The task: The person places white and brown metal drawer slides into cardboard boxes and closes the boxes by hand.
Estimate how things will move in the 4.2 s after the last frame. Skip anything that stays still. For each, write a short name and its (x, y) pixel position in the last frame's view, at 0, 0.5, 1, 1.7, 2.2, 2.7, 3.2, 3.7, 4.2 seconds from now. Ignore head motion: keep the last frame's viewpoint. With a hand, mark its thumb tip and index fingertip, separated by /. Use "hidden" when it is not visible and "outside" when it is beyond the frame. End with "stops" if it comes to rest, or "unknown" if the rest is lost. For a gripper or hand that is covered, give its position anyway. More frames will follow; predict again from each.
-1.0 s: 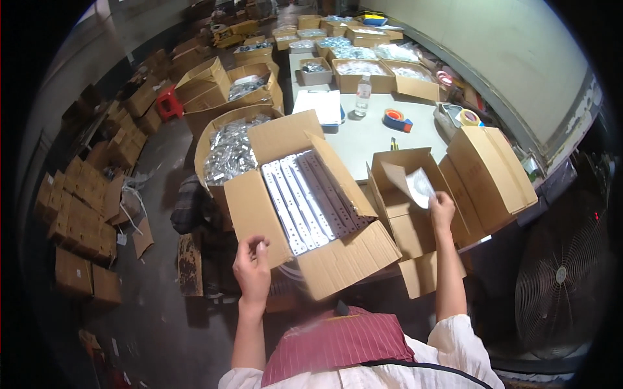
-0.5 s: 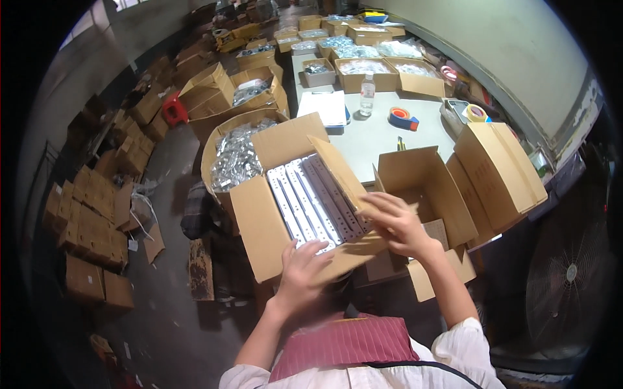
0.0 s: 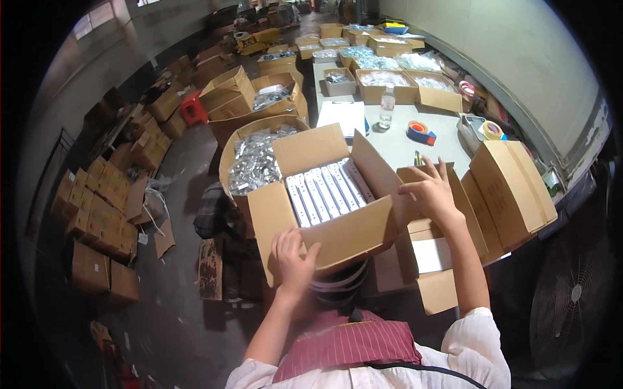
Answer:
cardboard box of white and brown drawer slides: (329, 199) (321, 203) (328, 202) (336, 215) (328, 217) (332, 216) (337, 216) (339, 221) (341, 223)
left hand: (321, 247)/(305, 235) (324, 245)/(295, 197) (282, 158)/(289, 156) (339, 228)/(323, 196) (325, 224)/(311, 201) (293, 255)/(289, 235) (324, 257)/(300, 236) (320, 261)/(307, 246) (321, 243)/(317, 221)
right hand: (413, 197)/(403, 194) (346, 272)/(340, 254) (356, 241)/(374, 205) (357, 237)/(373, 190) (367, 219)/(371, 213) (372, 220)/(379, 219) (382, 227)/(380, 229) (372, 232)/(376, 232) (368, 196)/(362, 192)

